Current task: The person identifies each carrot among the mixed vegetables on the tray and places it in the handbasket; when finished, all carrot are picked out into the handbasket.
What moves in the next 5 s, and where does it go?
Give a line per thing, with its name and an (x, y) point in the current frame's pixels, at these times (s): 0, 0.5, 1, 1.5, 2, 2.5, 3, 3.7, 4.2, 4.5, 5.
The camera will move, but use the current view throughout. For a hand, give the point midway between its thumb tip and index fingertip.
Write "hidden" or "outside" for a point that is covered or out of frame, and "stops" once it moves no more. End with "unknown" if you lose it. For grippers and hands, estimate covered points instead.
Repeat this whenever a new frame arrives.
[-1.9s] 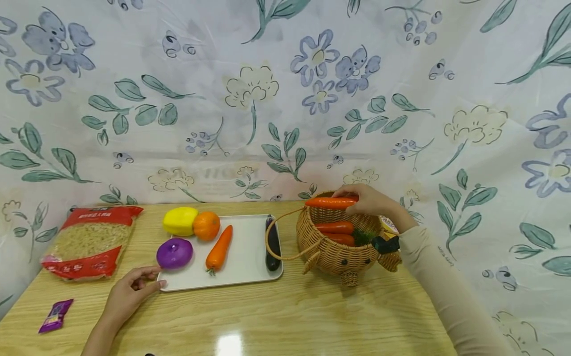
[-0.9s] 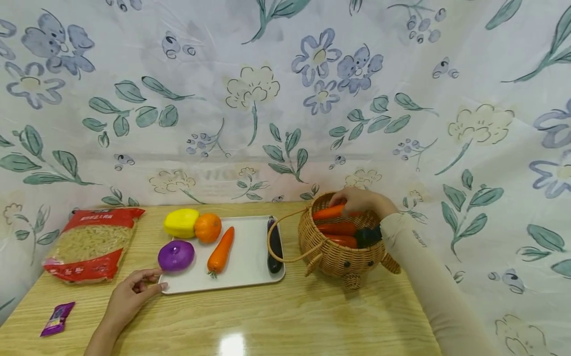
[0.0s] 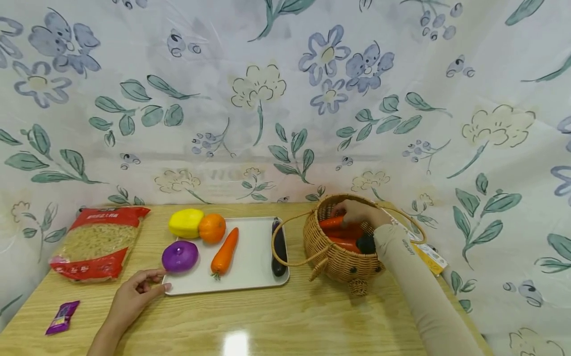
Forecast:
orange carrot with green top: (225, 252) (225, 252) (225, 252) (225, 252) (225, 252) (225, 252) (225, 252) (227, 248) (232, 245) (239, 244) (243, 250)
right hand: (332, 222) (333, 221) (327, 214) (323, 209) (291, 218) (248, 243) (226, 261) (214, 258) (222, 257) (232, 258) (238, 260)

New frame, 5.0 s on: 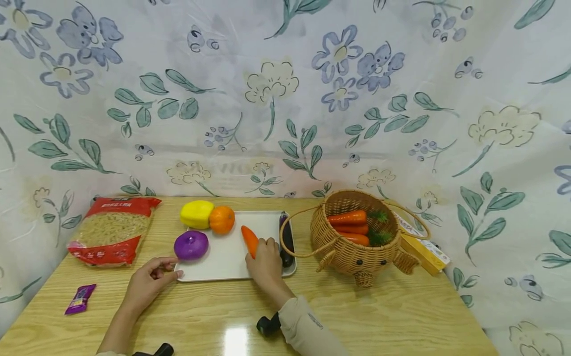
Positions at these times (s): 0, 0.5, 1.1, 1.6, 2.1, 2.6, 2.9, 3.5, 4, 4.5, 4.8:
orange carrot with green top: (252, 242) (246, 247) (243, 253) (257, 244) (283, 227) (306, 211) (327, 203) (348, 203) (354, 209) (348, 213) (345, 216)
right hand: (247, 251) (245, 251) (244, 257) (260, 247) (286, 230) (309, 213) (328, 206) (352, 207) (360, 211) (346, 215) (343, 218)

